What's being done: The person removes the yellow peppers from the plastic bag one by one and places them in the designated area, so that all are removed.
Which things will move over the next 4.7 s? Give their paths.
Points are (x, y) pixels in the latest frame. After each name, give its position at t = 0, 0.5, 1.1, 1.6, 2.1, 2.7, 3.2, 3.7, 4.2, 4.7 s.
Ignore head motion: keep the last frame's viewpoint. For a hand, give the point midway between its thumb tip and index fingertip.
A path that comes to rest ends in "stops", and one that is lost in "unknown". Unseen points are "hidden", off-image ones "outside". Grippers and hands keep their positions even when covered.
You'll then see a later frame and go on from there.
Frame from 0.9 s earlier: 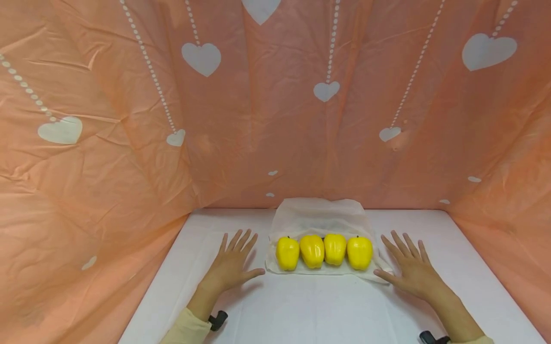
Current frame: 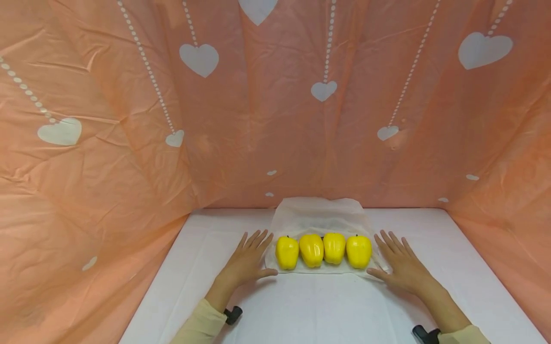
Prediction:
yellow pepper: (288, 252) (288, 252) (288, 252) (288, 252) (288, 252) (288, 252) (288, 252) (287, 251) (281, 248) (271, 242)
left hand: (272, 253) (275, 254) (277, 253) (279, 252) (280, 252) (281, 252) (281, 253) (280, 252) (273, 248) (262, 243)

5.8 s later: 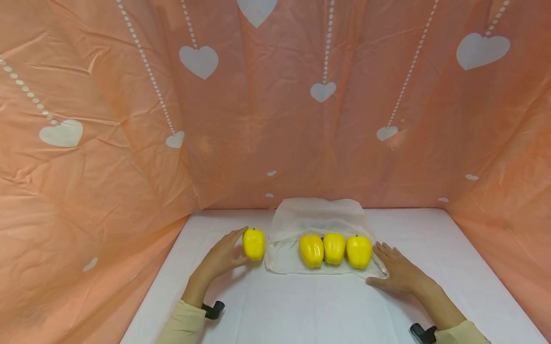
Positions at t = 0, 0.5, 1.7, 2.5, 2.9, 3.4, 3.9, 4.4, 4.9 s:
left hand: (245, 245) (245, 246) (247, 246) (250, 245) (255, 244) (265, 244) (279, 248) (291, 249) (300, 250)

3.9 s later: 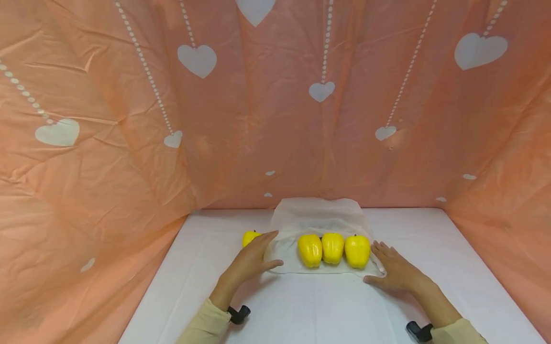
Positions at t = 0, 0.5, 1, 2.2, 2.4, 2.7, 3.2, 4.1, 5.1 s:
yellow pepper: (310, 250) (310, 250) (310, 250) (310, 249) (310, 249) (310, 249) (307, 248) (301, 248) (288, 244)
left hand: (277, 248) (289, 249) (299, 250) (305, 248) (305, 248) (304, 249) (302, 248) (296, 248) (282, 245)

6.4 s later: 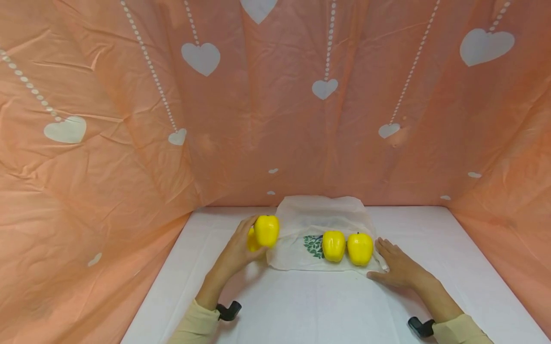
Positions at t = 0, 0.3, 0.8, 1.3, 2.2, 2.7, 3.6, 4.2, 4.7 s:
yellow pepper: (267, 231) (262, 230) (253, 230) (243, 226) (232, 228) (231, 231) (233, 239) stops
left hand: (259, 233) (255, 233) (245, 231) (234, 228) (224, 229) (224, 233) (227, 239) stops

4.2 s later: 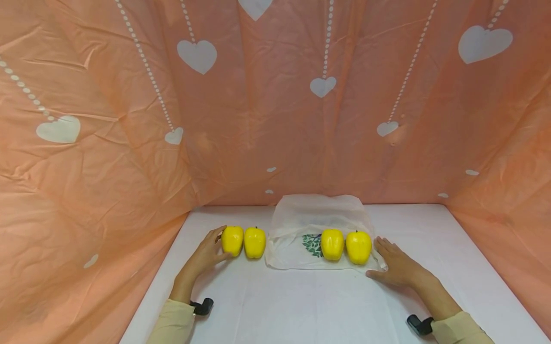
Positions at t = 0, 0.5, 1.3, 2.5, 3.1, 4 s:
left hand: (226, 242) (226, 242) (226, 241) (253, 236) (271, 240) (295, 243)

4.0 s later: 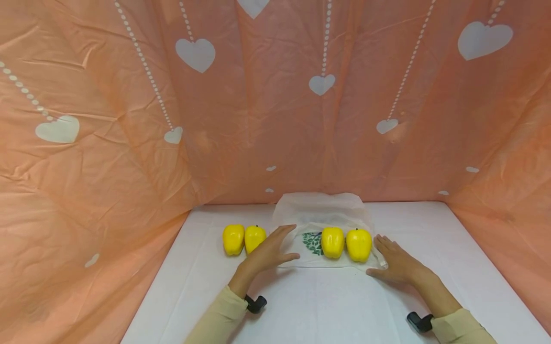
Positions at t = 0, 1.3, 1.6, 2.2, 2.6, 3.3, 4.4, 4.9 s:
yellow pepper: (332, 243) (332, 243) (332, 243) (332, 243) (333, 243) (332, 243) (318, 243) (310, 242)
left hand: (295, 242) (316, 244) (320, 244) (324, 241) (326, 241) (325, 242) (312, 243) (304, 241)

